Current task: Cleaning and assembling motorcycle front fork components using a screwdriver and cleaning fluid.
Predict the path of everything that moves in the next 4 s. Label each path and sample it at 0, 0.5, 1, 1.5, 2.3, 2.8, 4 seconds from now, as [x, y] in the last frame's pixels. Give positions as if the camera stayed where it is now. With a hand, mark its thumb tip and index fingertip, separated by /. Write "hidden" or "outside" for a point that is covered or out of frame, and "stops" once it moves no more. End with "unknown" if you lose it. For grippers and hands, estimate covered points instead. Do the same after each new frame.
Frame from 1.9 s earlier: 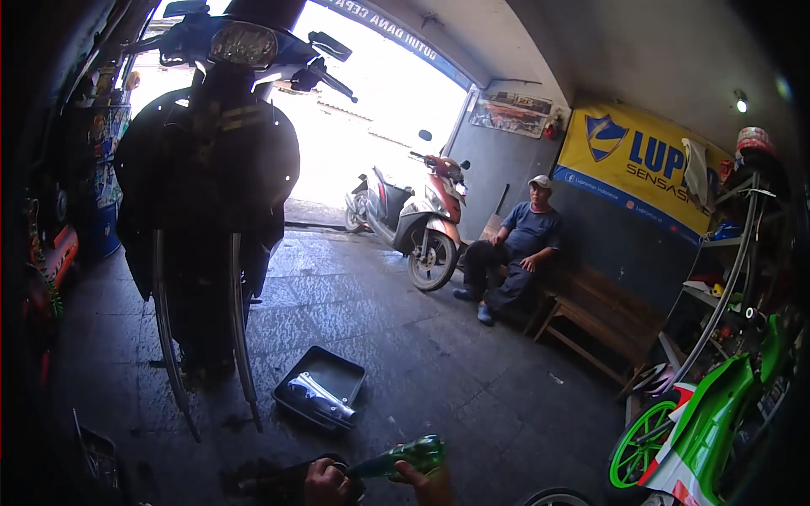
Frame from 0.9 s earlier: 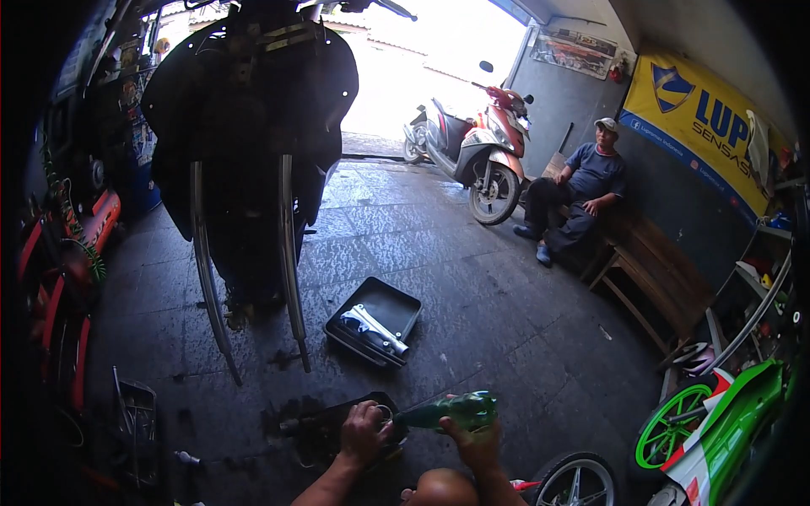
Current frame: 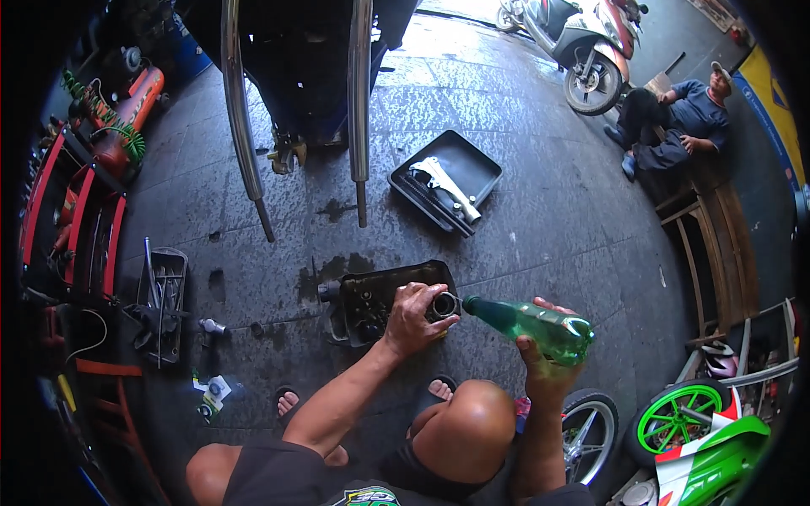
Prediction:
green plastic bottle: [534, 328] [535, 336] [530, 340] [539, 323] [492, 305] [496, 304] [481, 315]
silver fork outer tube: [437, 304] [448, 310] [445, 307] [449, 299] [420, 279] stops
left hand: [456, 319]/[445, 287] [469, 330]/[464, 298] [485, 325]/[476, 296] [476, 310]/[458, 285] [439, 257]/[424, 253] [430, 250]/[420, 249] [420, 267]/[417, 254]
right hand: [518, 338]/[557, 310] [511, 358]/[542, 309] [518, 357]/[526, 314] [517, 344]/[556, 295] [476, 313]/[506, 293] [477, 309]/[511, 289] [467, 317]/[486, 304]

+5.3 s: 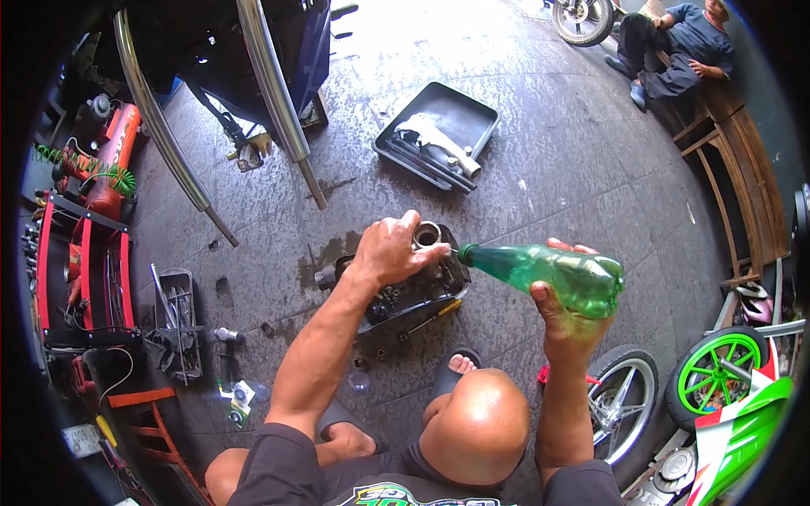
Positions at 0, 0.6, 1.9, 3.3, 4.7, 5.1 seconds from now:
green plastic bottle: [551, 273] [530, 272] [498, 276] [522, 322] [520, 339] [520, 339]
silver fork outer tube: [428, 250] [414, 245] [415, 247] [431, 275] [443, 142] [474, 102]
left hand: [440, 246]/[416, 230] [425, 223]/[391, 225] [423, 226]/[388, 232] [453, 280]/[427, 258] [438, 98]/[422, 105] [492, 121]/[489, 103]
right hand: [529, 287]/[575, 247] [501, 285]/[545, 252] [480, 282]/[502, 264] [544, 298]/[521, 308] [495, 380]/[484, 391] [500, 398]/[486, 406]

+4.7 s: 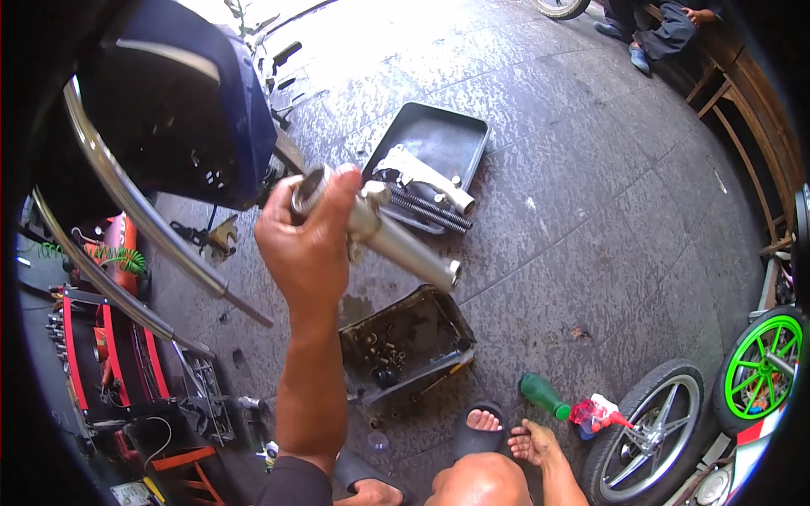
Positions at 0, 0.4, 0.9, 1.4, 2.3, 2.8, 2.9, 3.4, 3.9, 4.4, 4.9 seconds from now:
silver fork outer tube: [380, 230] [444, 130] [436, 126] [449, 120] stops
silver fork outer tube: [427, 177] [427, 177] [427, 177] [419, 165] [439, 136] stops
black coil spring: [424, 206] [424, 206] [424, 206] [424, 206] [424, 206] [424, 198] [427, 200] [430, 192] [436, 170] stops
black coil spring: [419, 214] [419, 214] [419, 214] [419, 214] [419, 214] [420, 204] [422, 206] [426, 200] [429, 178] stops
left hand: [355, 173]/[342, 185] [475, 144]/[465, 124] [480, 152]/[468, 133] [457, 219]/[461, 199] [470, 159]/[475, 140] [420, 213]/[411, 194] [424, 217]/[410, 195] [430, 207]/[420, 186] [395, 240]/[392, 234] [379, 356]/[374, 343] [383, 349]/[378, 343]
right hand: [526, 421]/[514, 433] [531, 441]/[517, 448] [507, 475]/[499, 478] [519, 469]/[511, 469] [509, 483]/[502, 484] [522, 462]/[517, 460] [528, 454]/[523, 452] [538, 422]/[534, 420] [527, 454]/[524, 454] [463, 393]/[464, 379] [444, 324]/[451, 315]

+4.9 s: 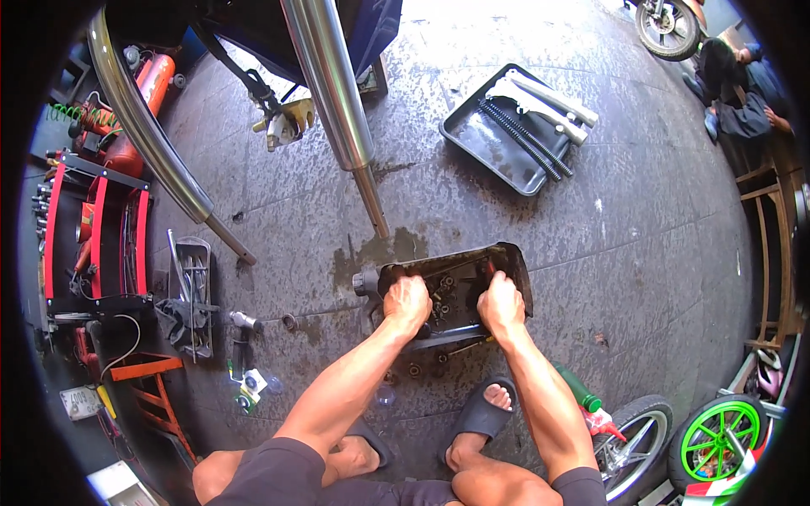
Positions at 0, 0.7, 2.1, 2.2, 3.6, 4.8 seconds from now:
small red-handled brush: [491, 271] [467, 296] [487, 275] [491, 279] [504, 288] [497, 301]
small metal sleeve: hidden [426, 285] [410, 279] [409, 279] [452, 287] [445, 293]
left hand: [418, 294]/[413, 287] [425, 290]/[423, 277] [413, 282]/[410, 266] [411, 280]/[408, 266] [447, 289]/[456, 279] [445, 294]/[453, 282]
right hand: [491, 287]/[499, 281] [465, 298]/[462, 284] [491, 278]/[490, 270] [491, 278]/[491, 270] [487, 286]/[484, 278] [482, 302]/[477, 291]

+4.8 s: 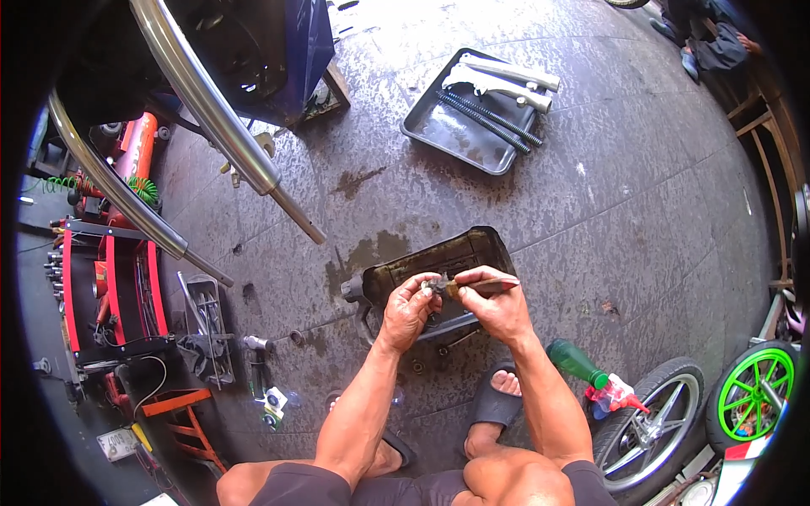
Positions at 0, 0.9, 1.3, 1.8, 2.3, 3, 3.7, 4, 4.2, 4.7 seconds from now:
small red-handled brush: [476, 286] [470, 278] [469, 277] [451, 283] [478, 274] [457, 288] [474, 277] stops
left hand: [430, 288]/[437, 274] [409, 300]/[405, 291] [407, 293]/[403, 281] [422, 296]/[418, 283] [437, 287]/[437, 272] [420, 276]/[437, 281] [408, 274]/[400, 270] [412, 303]/[409, 292] [409, 319]/[403, 307] [412, 331]/[412, 311]
right hand: [463, 289]/[458, 280] [469, 280]/[470, 277] [469, 281]/[470, 277] [442, 286]/[440, 280] [468, 274]/[465, 266] [453, 288]/[454, 278] [472, 282]/[474, 275] stops

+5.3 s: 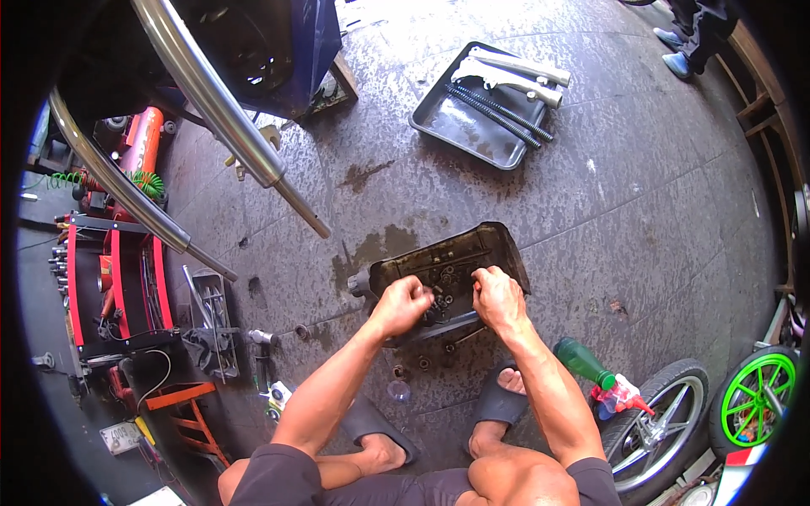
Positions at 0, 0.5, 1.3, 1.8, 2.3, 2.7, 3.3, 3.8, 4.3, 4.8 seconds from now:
small red-handled brush: [478, 281] [473, 285] [477, 286] [479, 281] [480, 283] [475, 277] [459, 312] [481, 286] [501, 281] [483, 281]
handful of small bolts and nuts: [427, 297] [440, 287] [439, 275] [437, 277] [443, 274] [429, 291] [444, 279] [454, 269] [472, 287] [459, 272]
left hand: [428, 301]/[419, 299] [426, 266]/[438, 274] [416, 262]/[435, 265] [426, 266]/[435, 271] [423, 263]/[441, 270] [409, 266]/[433, 279] [437, 279]/[440, 290] [440, 254]/[455, 263] [452, 272]/[466, 280] [450, 255]/[464, 273]
right hand: [478, 284]/[477, 278] [466, 284]/[466, 277] [474, 288]/[477, 281] [470, 284]/[470, 276] [473, 283]/[473, 276] [472, 282]/[474, 273] [453, 320]/[444, 309] [463, 288]/[467, 275] [491, 272]/[482, 270] [469, 288]/[468, 274]

